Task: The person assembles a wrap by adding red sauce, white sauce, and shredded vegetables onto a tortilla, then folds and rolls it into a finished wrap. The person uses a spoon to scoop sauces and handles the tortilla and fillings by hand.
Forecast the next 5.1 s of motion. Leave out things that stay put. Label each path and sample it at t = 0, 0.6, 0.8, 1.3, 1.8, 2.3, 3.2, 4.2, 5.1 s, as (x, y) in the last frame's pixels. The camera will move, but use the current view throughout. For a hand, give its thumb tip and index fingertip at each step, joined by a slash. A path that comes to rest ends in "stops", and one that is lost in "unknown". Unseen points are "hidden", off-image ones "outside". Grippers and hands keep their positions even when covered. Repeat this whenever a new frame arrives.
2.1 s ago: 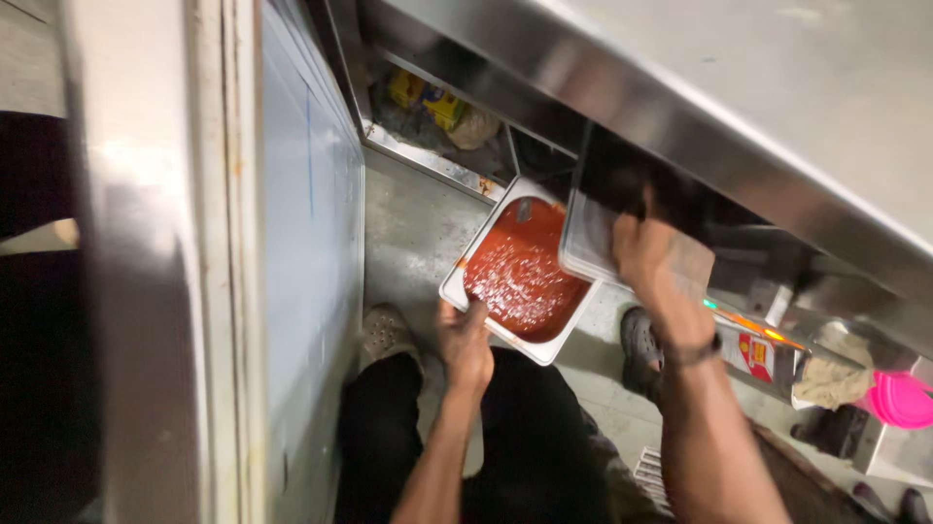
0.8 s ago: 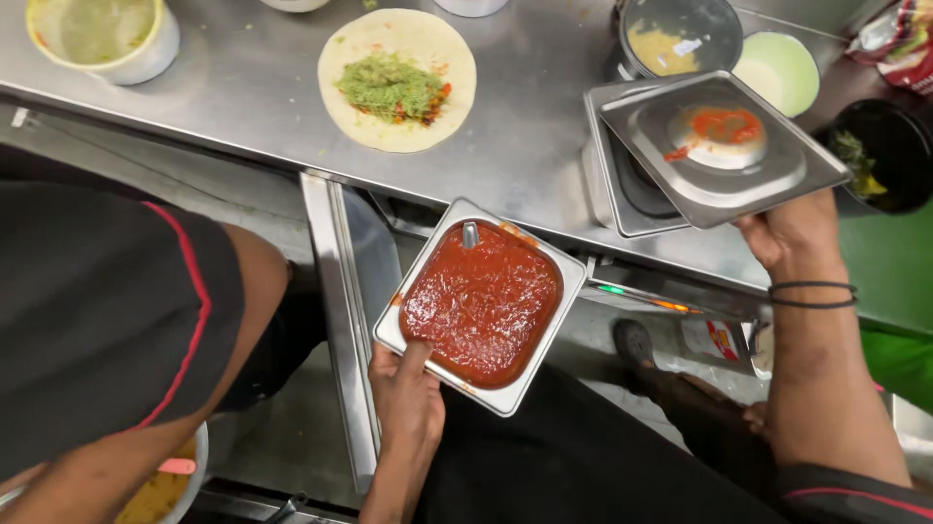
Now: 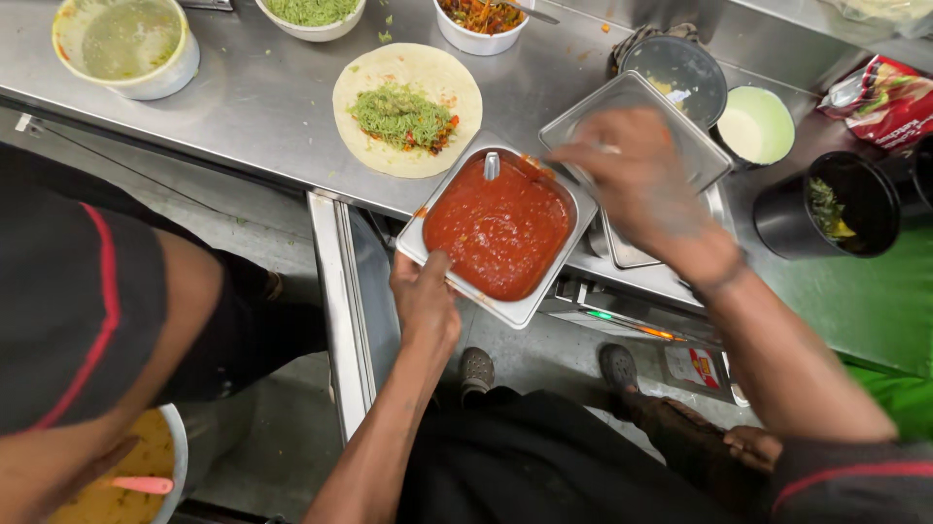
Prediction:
steel pan of red sauce: (499, 229) (436, 199) (432, 190) (431, 169) (431, 169) (431, 169) (431, 169) (431, 169) (390, 117)
steel lid with red sauce stain: (636, 138) (636, 138) (636, 138) (636, 138) (636, 138) (636, 138) (636, 138) (636, 138) (481, 89)
metal spoon for red sauce: (491, 167) (497, 143) (504, 151) (546, 128) (565, 145) (537, 106) (431, 87) (495, 132) (480, 125)
steel fridge door: (350, 313) (350, 313) (350, 313) (350, 313) (350, 313) (350, 346) (355, 347) (323, 339) (323, 339)
left hand: (447, 253)/(433, 225) (450, 224)/(439, 201) (454, 214)/(444, 194) (448, 242)/(459, 246) (390, 372)/(388, 361) (390, 370)/(384, 358) (391, 352)/(391, 347) (408, 321)/(410, 310) (409, 202)/(405, 204)
right hand: (596, 176)/(565, 162) (510, 127)/(496, 121) (507, 157)/(505, 142) (594, 119)/(600, 117) (630, 121)/(621, 129) (617, 86)/(606, 96) (467, 48)/(470, 55) (506, 75)/(498, 45) (520, 62)/(527, 67)

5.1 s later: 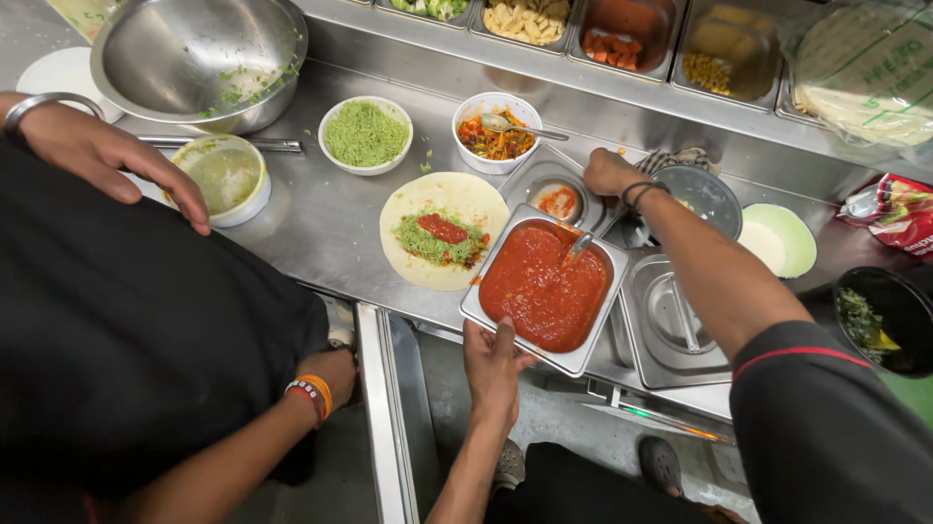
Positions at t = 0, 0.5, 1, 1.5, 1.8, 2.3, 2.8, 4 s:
steel pan of red sauce: (544, 287) (531, 301) (539, 350) (567, 394) outside outside (657, 424) hidden
steel lid with red sauce stain: (555, 196) (622, 152) (564, 313) (572, 364) (620, 497) (665, 518) (655, 419) hidden
left hand: (507, 317)/(501, 317) (524, 333)/(523, 329) (530, 345)/(555, 339) (562, 358)/(549, 344) (568, 491)/(555, 464) outside (641, 426)/(639, 408) (647, 360)/(630, 337)
right hand: (592, 171)/(599, 174) (657, 101)/(658, 99) (537, 295)/(542, 278) (674, 408)/(674, 405) (705, 512)/(703, 510) outside (707, 460)/(715, 452) outside/(734, 501)

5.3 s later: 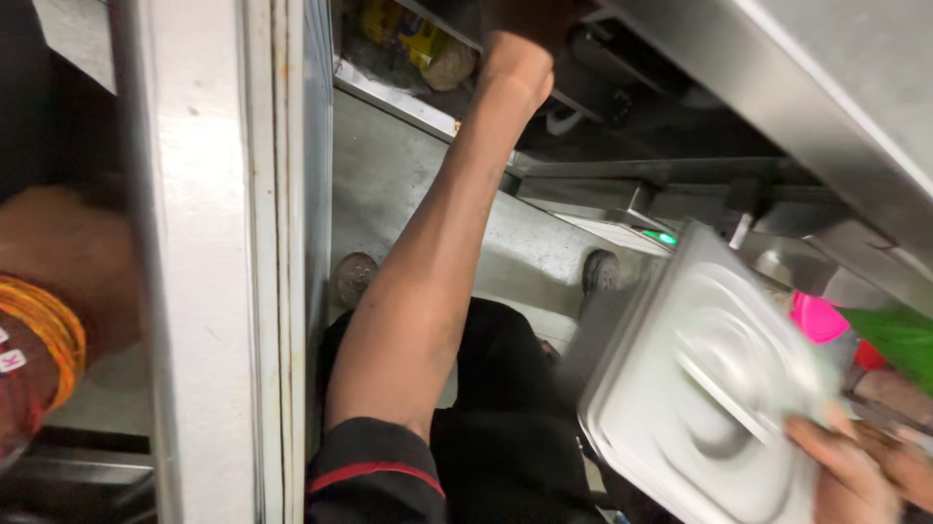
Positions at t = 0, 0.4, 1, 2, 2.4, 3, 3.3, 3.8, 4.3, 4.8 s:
lidded square steel pan: (707, 386) (700, 237) (708, 244) hidden hidden hidden hidden hidden hidden hidden
lidded square steel pan: hidden hidden (482, 331) (447, 299) (422, 404) hidden hidden hidden hidden hidden
steel pan of white sauce: hidden hidden hidden hidden hidden hidden hidden (433, 19) (408, 438) (519, 521)
square steel lid: hidden hidden hidden hidden hidden hidden hidden outside (412, 405) outside
right hand: (790, 425)/(779, 381) (722, 300)/(736, 310) (762, 293)/(767, 316) (778, 128)/(769, 117) (621, 314)/(598, 315) outside outside (520, 85)/(500, 84) outside outside

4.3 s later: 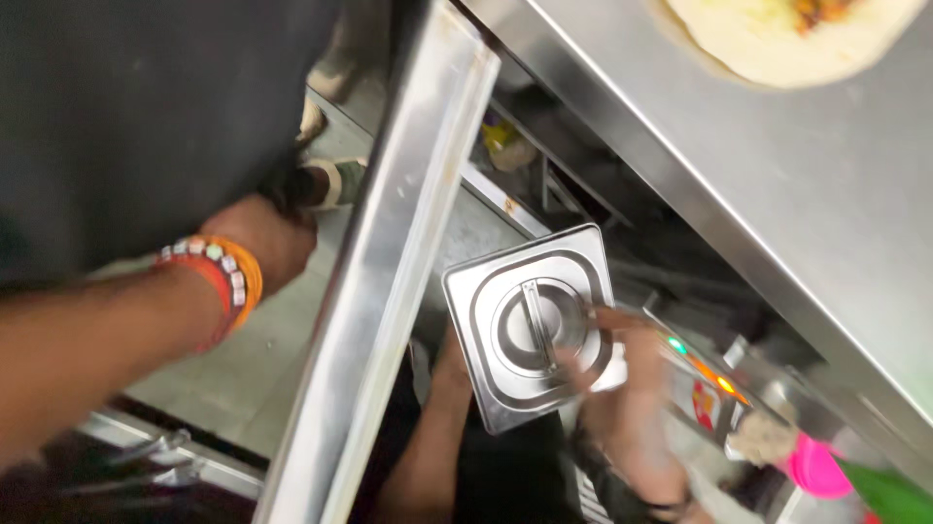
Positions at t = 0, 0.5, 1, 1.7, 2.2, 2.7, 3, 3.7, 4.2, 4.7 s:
steel pan of white sauce: (532, 335) (598, 407) (690, 485) outside outside outside outside (800, 522) (766, 495) (728, 492)
square steel lid: (535, 326) outside (882, 396) (897, 401) stops
metal spoon for white sauce: hidden (577, 340) (658, 402) (765, 473) outside outside outside outside outside outside
left hand: (475, 274)/(505, 268) (520, 322)/(570, 338) (606, 401)/(645, 400) (682, 452)/(737, 449) (661, 446)/(722, 464) (654, 433)/(709, 412) (699, 470)/(740, 413) (649, 450)/(688, 388) (604, 434)/(655, 367) (565, 404)/(634, 367)
right hand: (561, 347)/(597, 318) outside outside outside outside outside outside outside outside outside

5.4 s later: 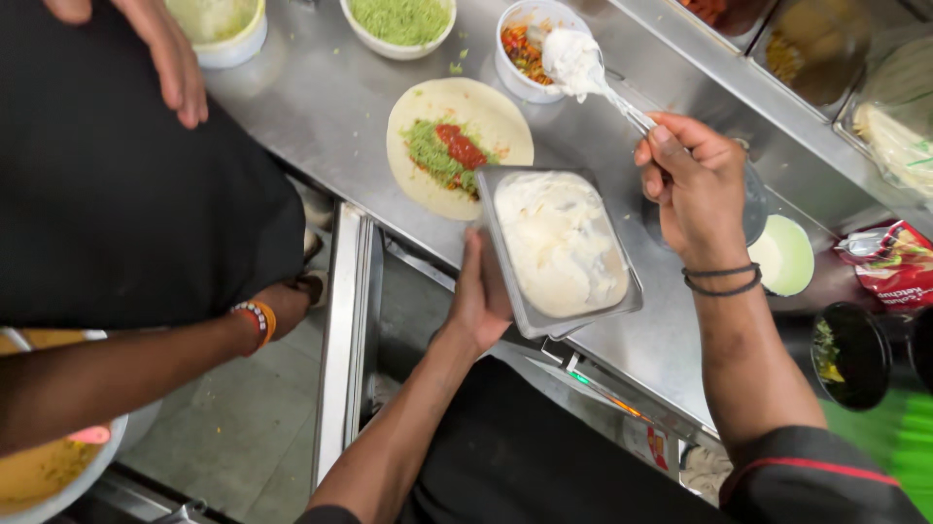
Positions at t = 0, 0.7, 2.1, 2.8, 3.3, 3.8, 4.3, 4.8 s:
steel pan of white sauce: (557, 247) (649, 161) (649, 161) (649, 161) (649, 161) (651, 181) (632, 204) (618, 232)
square steel lid: (578, 267) (578, 267) (578, 267) (578, 267) (578, 267) (578, 267) (573, 309) (692, 426)
metal spoon for white sauce: (612, 95) (554, 122) (551, 133) (561, 135) (677, 173) (648, 208) (631, 235) (617, 264)
left hand: (469, 232)/(518, 224) (552, 222)/(556, 203) (481, 126)/(452, 31) (489, 139)/(453, 39) (494, 119)/(466, 44) (601, 178)/(579, 191) (599, 189)/(582, 202) (580, 224)/(573, 217)
right hand: (658, 132)/(641, 120) (597, 156)/(592, 142) (584, 164)/(579, 145) (591, 162)/(588, 144) (704, 191)/(702, 182) (727, 256)/(729, 249) (544, 374)/(554, 364) (726, 491)/(732, 482)

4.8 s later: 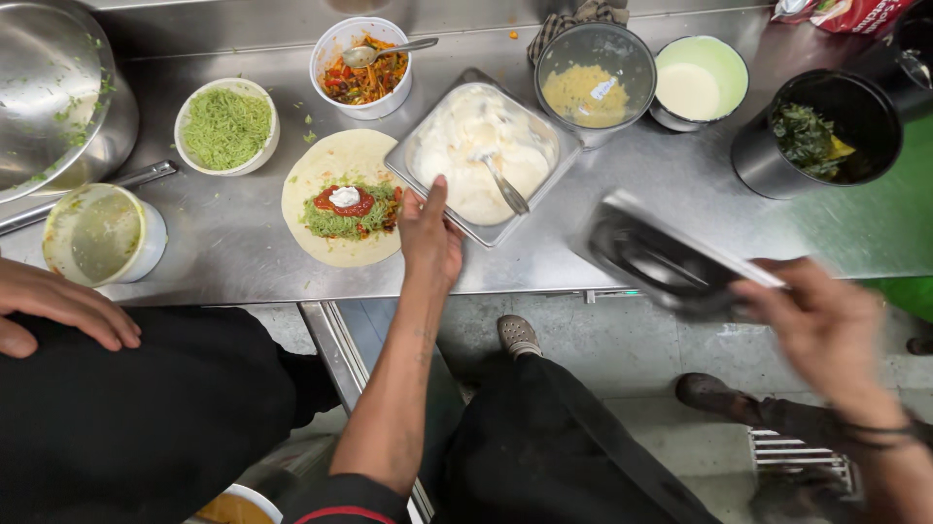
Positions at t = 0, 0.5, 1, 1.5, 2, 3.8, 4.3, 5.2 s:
steel pan of white sauce: (483, 156) (519, 174) (543, 151) (570, 154) (704, 259) hidden hidden hidden
square steel lid: (678, 259) (518, 165) (542, 143) (572, 142) (716, 252) hidden hidden hidden
steel fridge door: (350, 371) (350, 371) (350, 371) (350, 371) (350, 371) (335, 304) (423, 363) hidden
left hand: (440, 180)/(434, 179) (422, 203)/(466, 208) (515, 173)/(489, 194) (474, 296)/(484, 285) (466, 367)/(447, 332) (416, 381)/(408, 365) (452, 364)/(470, 350) (336, 405)/(350, 392)
right hand: (752, 293)/(756, 280) (627, 182)/(629, 181) (599, 176)/(603, 163) (621, 171)/(619, 152) (710, 272)/(706, 241) (449, 229)/(438, 225) (569, 402)/(564, 393) (375, 242)/(381, 237)

